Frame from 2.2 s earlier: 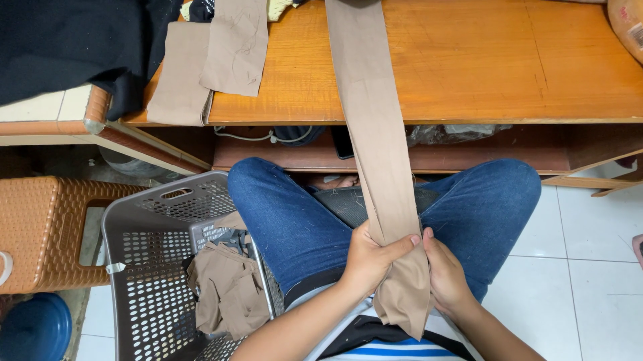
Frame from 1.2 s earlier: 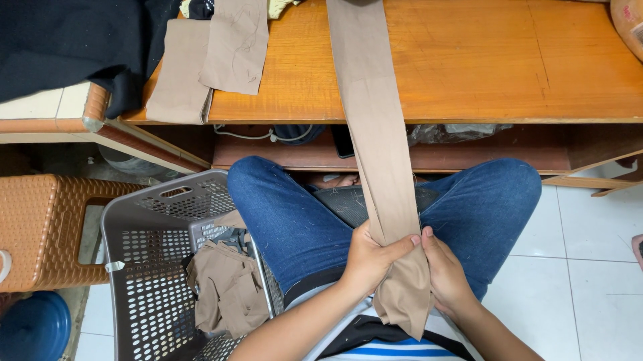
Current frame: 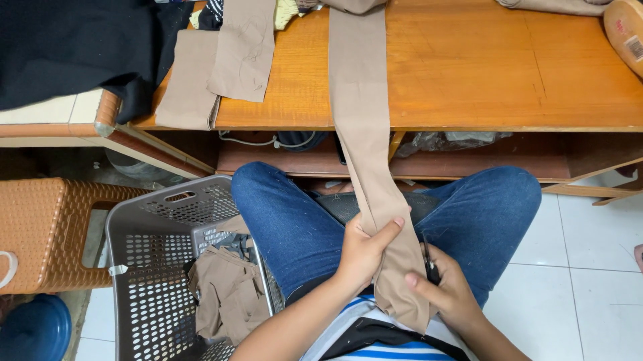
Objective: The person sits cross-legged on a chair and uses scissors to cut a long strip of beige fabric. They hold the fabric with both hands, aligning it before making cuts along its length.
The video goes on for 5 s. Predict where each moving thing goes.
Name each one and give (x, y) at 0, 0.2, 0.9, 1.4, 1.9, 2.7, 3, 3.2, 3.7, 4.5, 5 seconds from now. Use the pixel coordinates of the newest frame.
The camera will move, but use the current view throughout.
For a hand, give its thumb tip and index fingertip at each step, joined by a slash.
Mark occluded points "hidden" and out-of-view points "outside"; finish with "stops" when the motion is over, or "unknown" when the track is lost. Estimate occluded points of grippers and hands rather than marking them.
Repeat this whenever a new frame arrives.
long beige fabric strip: (366, 152) (368, 149) (364, 138) (383, 133) (379, 134) (380, 133) (379, 133) (375, 134) (373, 137) (368, 139) (364, 139)
small black thread scissors: (431, 268) (429, 273) (433, 245) (457, 250) (460, 237) (518, 220) (549, 224) (505, 225) (435, 282) (433, 280) (433, 276)
left hand: (401, 220)/(403, 210) (394, 204)/(401, 186) (395, 196)/(380, 165) (419, 258)/(408, 220) (413, 252)/(400, 220) (415, 253)/(402, 214) (415, 253)/(400, 211) (415, 253)/(393, 210) (421, 262)/(392, 220) (417, 258)/(390, 224) (414, 257)/(385, 219)
right hand: (409, 271)/(402, 253) (400, 272)/(406, 266) (414, 240)/(413, 223) (433, 245)/(422, 244) (431, 233)/(424, 240) (498, 198)/(495, 204) (531, 198)/(533, 200) (484, 213)/(472, 205) (440, 256)/(404, 263) (439, 260)/(427, 288) (437, 257)/(424, 282)

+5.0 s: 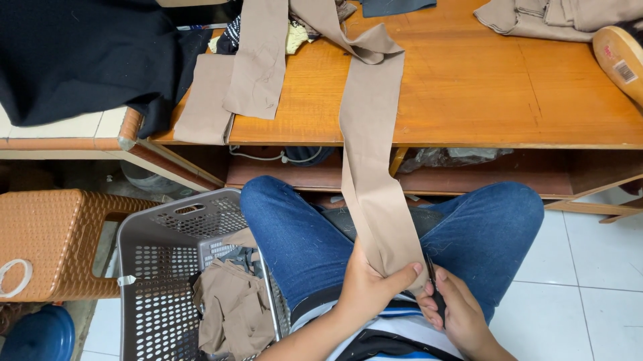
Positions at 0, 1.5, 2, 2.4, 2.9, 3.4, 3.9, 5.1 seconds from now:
left hand: (416, 266)/(388, 229) (418, 268)/(394, 228) (413, 260)/(392, 228) (420, 265)/(399, 231) (424, 269)/(395, 230) (426, 270)/(399, 231) (426, 271)/(398, 230) (430, 276)/(404, 236)

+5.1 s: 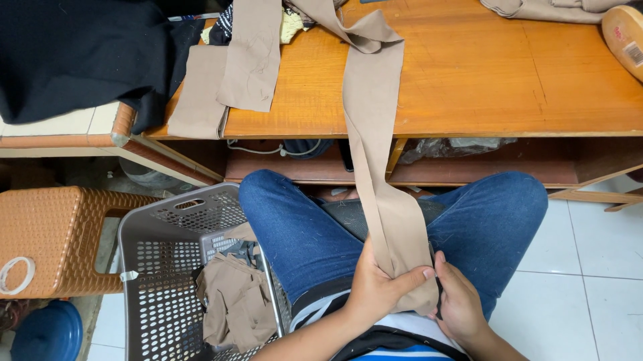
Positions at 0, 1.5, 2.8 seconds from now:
long beige fabric strip: (371, 145) (376, 146) (381, 158)
small black thread scissors: (437, 280) (440, 278) (451, 288)
left hand: (429, 271)/(402, 229) (437, 279)/(410, 231) (419, 256)/(426, 225)
right hand: (440, 255)/(425, 284) (445, 254)/(411, 254) (426, 287)/(431, 298)

